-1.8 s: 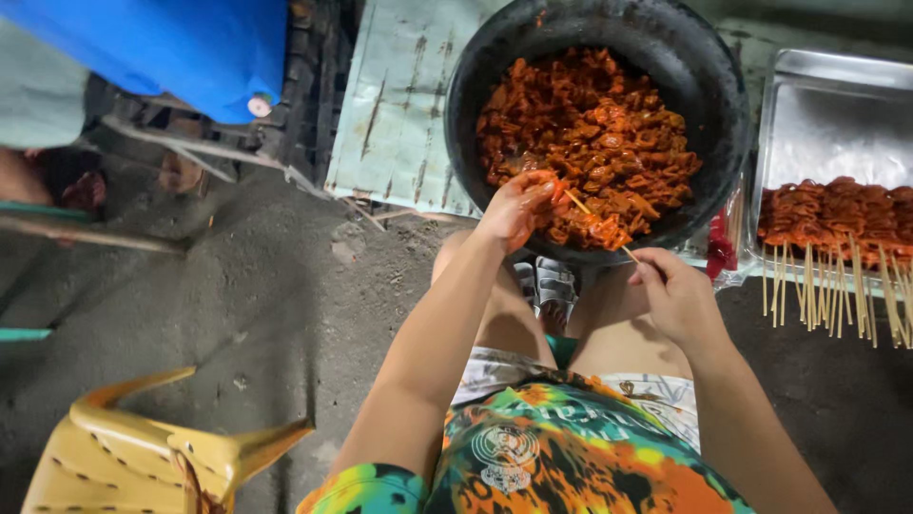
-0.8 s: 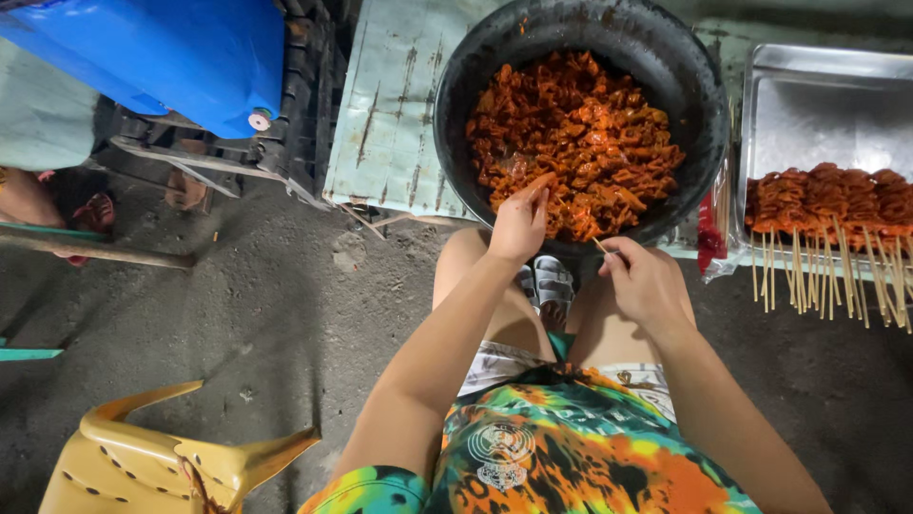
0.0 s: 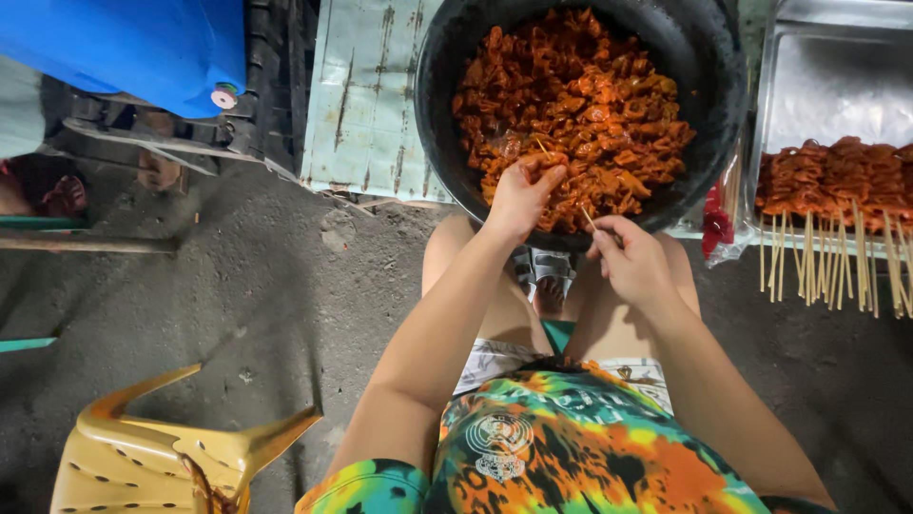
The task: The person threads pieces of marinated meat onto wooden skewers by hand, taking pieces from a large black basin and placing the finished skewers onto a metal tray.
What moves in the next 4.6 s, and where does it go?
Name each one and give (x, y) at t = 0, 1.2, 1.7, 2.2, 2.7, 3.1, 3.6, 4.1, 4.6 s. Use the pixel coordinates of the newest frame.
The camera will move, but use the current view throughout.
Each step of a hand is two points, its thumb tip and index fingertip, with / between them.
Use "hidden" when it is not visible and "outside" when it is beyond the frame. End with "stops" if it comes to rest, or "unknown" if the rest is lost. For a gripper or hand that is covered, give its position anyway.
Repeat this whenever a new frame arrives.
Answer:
wooden skewer threaded with meat: (568, 186) (626, 145) (592, 153) (606, 154) (593, 181) (599, 174) (634, 158) (633, 144) (621, 155)
left hand: (563, 168)/(567, 164) (505, 167)/(500, 163) (519, 195)/(521, 177) (527, 179)/(520, 171) (530, 186)/(520, 183) (530, 185)/(521, 180) (523, 173)/(523, 169) (523, 152)/(535, 132) (549, 165)/(542, 142)
right hand: (596, 235)/(588, 229) (654, 208)/(645, 202) (623, 217)/(611, 208) (622, 225)/(611, 226) (619, 245)/(605, 243) (620, 241)/(603, 247) (652, 223)/(639, 230) (650, 206)/(633, 210) (646, 211)/(631, 216)

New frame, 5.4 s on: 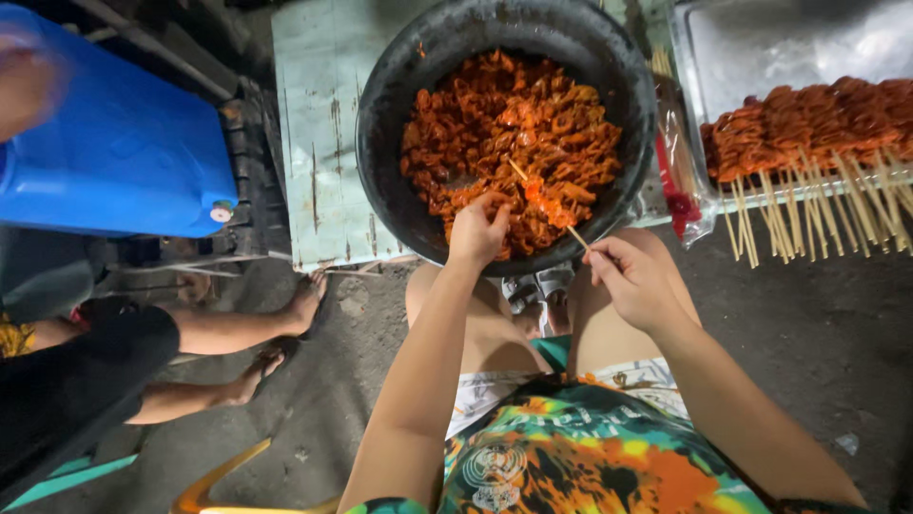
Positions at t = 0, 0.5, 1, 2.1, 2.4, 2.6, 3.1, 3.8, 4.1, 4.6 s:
wooden skewer threaded with meat: (551, 207) (557, 209) (553, 205) (556, 212) (550, 217) (546, 221) (539, 219) (533, 211) stops
orange marinated meat piece: (496, 208) (480, 208) (478, 192) (491, 196) (488, 191) (492, 188) (491, 191) (505, 195) (509, 190) (517, 201)
left hand: (505, 206)/(503, 201) (491, 212)/(492, 208) (498, 210)/(495, 204) (494, 190)/(498, 180) (486, 190)/(489, 178) (485, 186)/(485, 178) (498, 191)/(494, 183) (505, 196)/(505, 178) (511, 195)/(517, 181) (520, 196)/(527, 190)
right hand: (594, 257)/(585, 261) (596, 261)/(587, 266) (594, 258)/(585, 262) (597, 256)/(587, 246) (598, 256)/(590, 244) (596, 256)/(588, 244) (590, 253)/(583, 243) (576, 252)/(568, 242) (569, 254)/(562, 247) (562, 263)/(555, 247)

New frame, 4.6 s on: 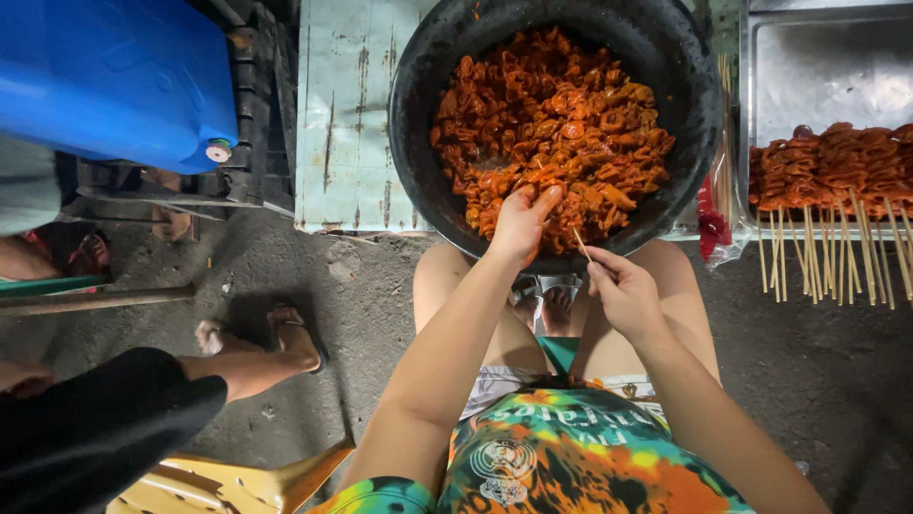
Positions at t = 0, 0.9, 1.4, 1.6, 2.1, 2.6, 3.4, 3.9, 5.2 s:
wooden skewer threaded with meat: (565, 208) (566, 218) (618, 180) (645, 180) (644, 175) (637, 175) (611, 187) (585, 223) (569, 230)
left hand: (555, 188)/(562, 183) (536, 177)/(550, 177) (556, 176)/(560, 163) (562, 181)/(564, 164) (524, 151)/(519, 145) (492, 182)/(497, 178) (507, 159)/(508, 157) (517, 240)/(515, 228) (534, 235)/(517, 229)
right hand: (588, 265)/(583, 247) (594, 272)/(586, 254) (645, 252)/(637, 234) (665, 246)/(658, 227) (668, 242)/(661, 224) (663, 241)/(654, 224) (648, 251)/(638, 235) (599, 281)/(593, 249) (566, 262)/(589, 257)

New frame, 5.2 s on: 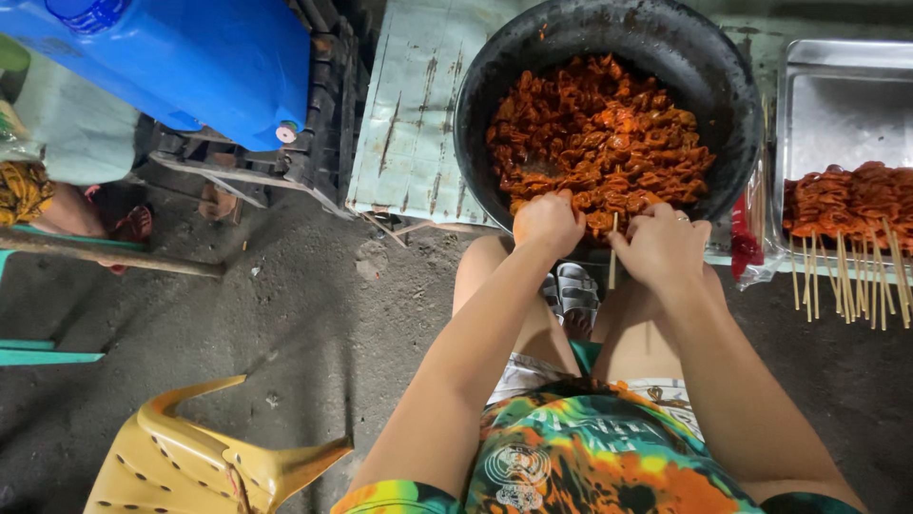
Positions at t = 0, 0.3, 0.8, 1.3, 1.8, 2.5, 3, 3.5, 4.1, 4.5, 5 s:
wooden skewer threaded with meat: (616, 207) (622, 203) (648, 171) (679, 143) (650, 136) (631, 158) (619, 172) (616, 175) (613, 174) (618, 174) (625, 166)
orange marinated meat piece: hidden hidden hidden hidden hidden (530, 143) (551, 138) (565, 136) (578, 137) (601, 147) (604, 140)
left hand: (580, 211)/(564, 206) (579, 210)/(563, 199) (570, 209)/(562, 200) (544, 157)/(558, 141) (522, 181)/(525, 178) (533, 146)/(528, 141) (548, 133)/(550, 132) (564, 139)/(559, 130) (573, 137)/(576, 132) (594, 145)/(598, 134) (583, 156)/(580, 136)
right hand: (610, 236)/(631, 235) (624, 235)/(635, 236) (675, 222)/(680, 218) (697, 214)/(701, 210) (679, 204)/(680, 199) (667, 215)/(661, 216) (660, 224)/(652, 213) stops

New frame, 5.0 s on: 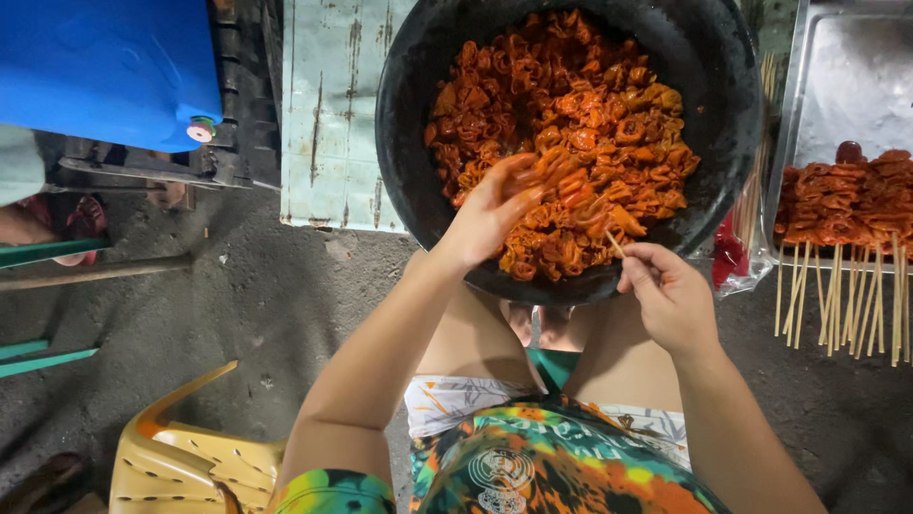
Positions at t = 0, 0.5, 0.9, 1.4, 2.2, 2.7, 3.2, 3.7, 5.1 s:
wooden skewer threaded with meat: (588, 206) (609, 205) (616, 226) outside outside outside outside hidden hidden
left hand: (536, 196)/(534, 165) (506, 222)/(501, 211) (509, 220)/(502, 211) (514, 223)/(503, 208) (505, 214)/(496, 204) (505, 212)/(497, 205) (514, 212)/(505, 201) (515, 221)/(505, 221) (520, 226)/(513, 223)
right hand: (628, 263)/(621, 253) (638, 266)/(625, 259) (644, 280)/(639, 271) outside outside outside outside (778, 91)/(771, 95) outside

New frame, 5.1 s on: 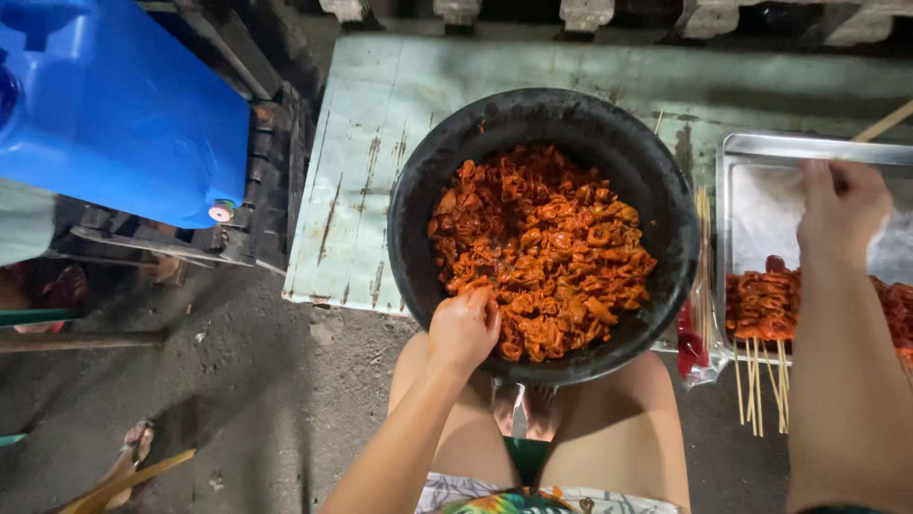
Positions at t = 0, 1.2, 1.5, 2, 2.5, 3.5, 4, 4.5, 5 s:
bare wooden skewer: (882, 123) (649, 358) (636, 331) (579, 319) (596, 325) (603, 331) (601, 313) (571, 297) (570, 301)
orange marinated meat piece: hidden hidden hidden hidden hidden hidden (500, 230) (518, 252) (523, 255)
left hand: (494, 303)/(488, 300) (484, 230)/(482, 229) (512, 236)/(511, 236) (512, 243)/(510, 237) (470, 245)/(480, 239) (495, 238)/(499, 225) (499, 232)/(500, 219) (514, 243)/(519, 231) (522, 250)/(519, 243)
right hand: (813, 167)/(816, 170) (664, 421)/(653, 428) (652, 395)/(640, 397) (615, 377)/(603, 350) (626, 385)/(612, 364) (632, 392)/(618, 368) (633, 374)/(619, 352) (613, 348)/(602, 319) (611, 350)/(600, 321)

